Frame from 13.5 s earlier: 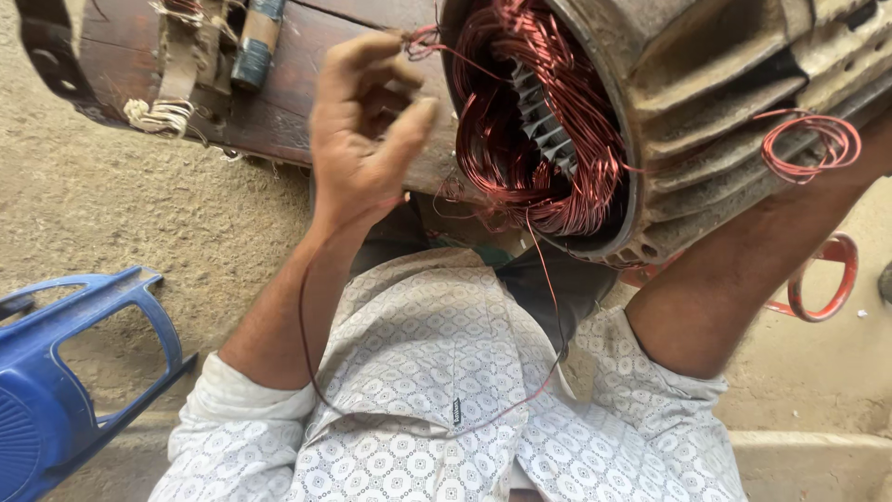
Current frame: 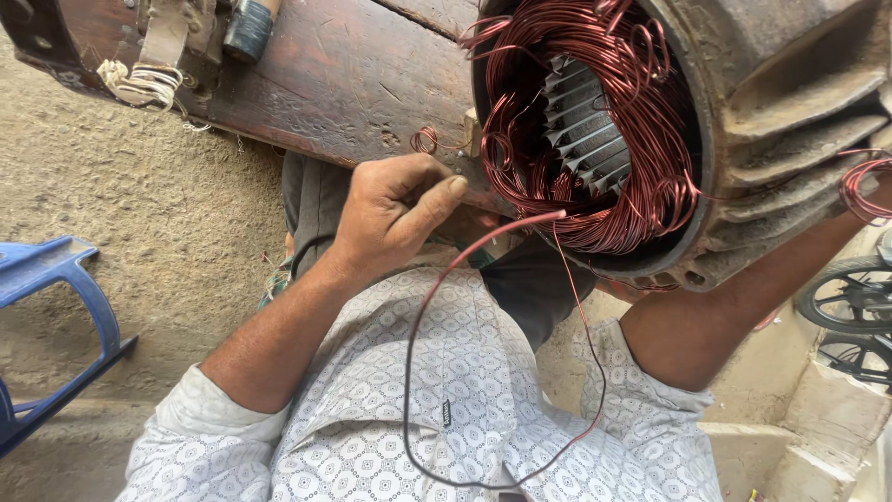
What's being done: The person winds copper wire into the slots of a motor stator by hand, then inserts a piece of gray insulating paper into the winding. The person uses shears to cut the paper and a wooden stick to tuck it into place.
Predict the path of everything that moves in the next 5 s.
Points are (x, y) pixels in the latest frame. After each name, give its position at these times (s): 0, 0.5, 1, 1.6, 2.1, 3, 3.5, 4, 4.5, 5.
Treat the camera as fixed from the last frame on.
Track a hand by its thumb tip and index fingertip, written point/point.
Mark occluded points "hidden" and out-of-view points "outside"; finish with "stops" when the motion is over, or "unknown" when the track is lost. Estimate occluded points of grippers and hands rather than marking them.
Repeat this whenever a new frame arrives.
finned motor stator with copper windings: hidden (703, 114) (662, 73) (617, 52) (668, 54) (675, 37) (720, 18) (757, 60) outside outside
left hand: (458, 184)/(452, 192) (529, 137)/outside (525, 79)/outside (477, 71)/(447, 16) (450, 96)/outside (453, 124)/(446, 105) (485, 137)/(456, 7) (603, 320)/(635, 244) (624, 248)/(659, 111) (619, 112)/outside

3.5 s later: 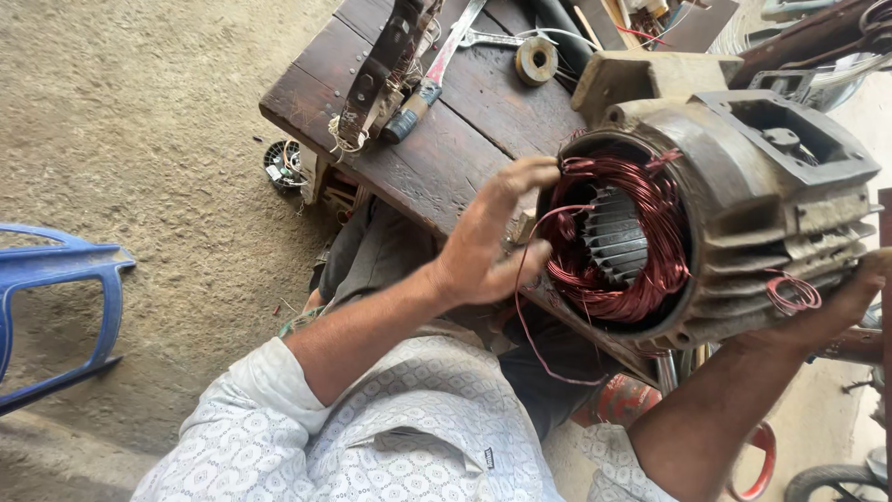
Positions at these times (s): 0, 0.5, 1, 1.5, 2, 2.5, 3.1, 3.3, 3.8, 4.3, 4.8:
finned motor stator with copper windings: (704, 216) (730, 248) (695, 194) (657, 151) (605, 184) (594, 216) (614, 204) (602, 200) (548, 171) (517, 150) (459, 133)
left hand: (555, 244)/(559, 169) (627, 386)/(655, 325) (639, 347)/(672, 249) (642, 250)/(613, 132) (579, 263)/(553, 152) (457, 229)/(466, 168) (489, 173)/(485, 128) (485, 91)/(463, 42) (490, 42)/outside (446, 41)/(451, 6) outside
right hand: outside/(854, 197) outside/(870, 209) outside/(845, 172) (813, 109)/(771, 104) (745, 144)/(699, 139) (705, 216)/(679, 185) (694, 262)/(692, 219) (690, 301)/(700, 259) (694, 231)/(673, 214) (661, 214)/(630, 193) (639, 281)/(629, 262)

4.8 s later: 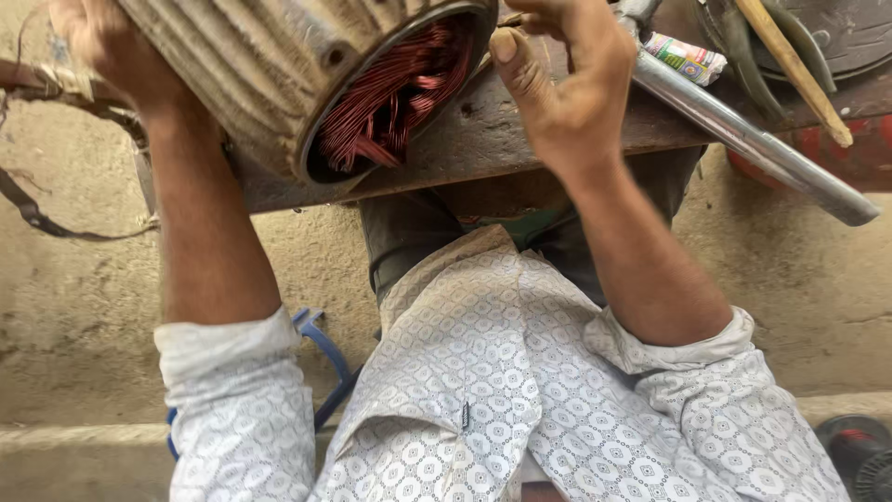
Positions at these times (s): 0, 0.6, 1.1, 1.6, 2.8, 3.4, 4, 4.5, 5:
finned motor stator with copper windings: (307, 63) (307, 63) (293, 52) (298, 69) (294, 65) (293, 50) (309, 45) (331, 41) (353, 16)
left hand: outside (384, 125)/(209, 139) (362, 136)/(212, 114) (360, 148)/(207, 136) (366, 167)/(221, 134) (389, 148)/(231, 130) (395, 147)/(244, 125) (399, 131)/(270, 91) (322, 99)/(191, 15)
right hand: (493, 65)/(500, 35) (387, 196)/(374, 135) (382, 186)/(380, 138) (368, 182)/(375, 140) (380, 161)/(394, 121) (409, 160)/(423, 144) (561, 4)/(557, 23) unknown

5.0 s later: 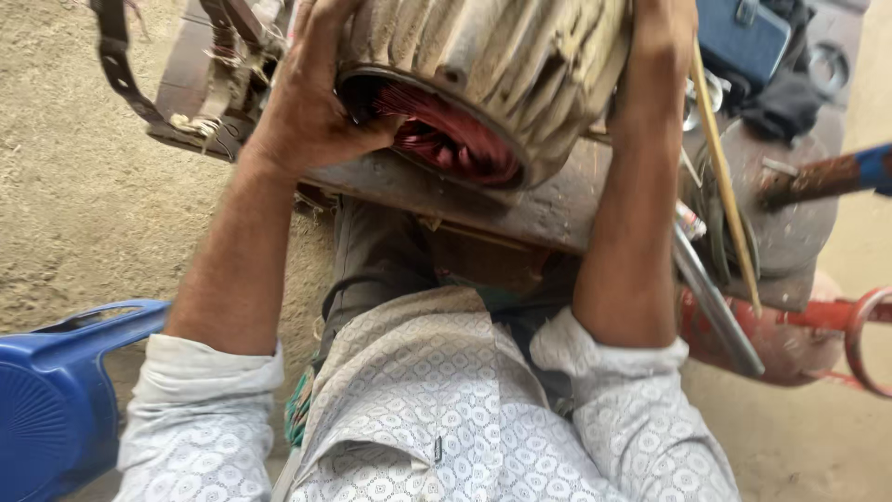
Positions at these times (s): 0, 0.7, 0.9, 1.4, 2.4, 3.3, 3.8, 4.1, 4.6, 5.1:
finned motor stator with copper windings: (481, 70) (510, 11) (499, 4) (503, 31) (510, 25) (526, 44) (527, 30) (548, 10) (522, 28) (527, 35)
left hand: (399, 113)/outside (434, 56)/outside (425, 41)/outside (404, 30)/outside (377, 12)/outside outside outside outside outside outside
right hand: outside (664, 8)/outside (653, 20)/outside (593, 122)/(648, 79) outside outside outside outside outside outside

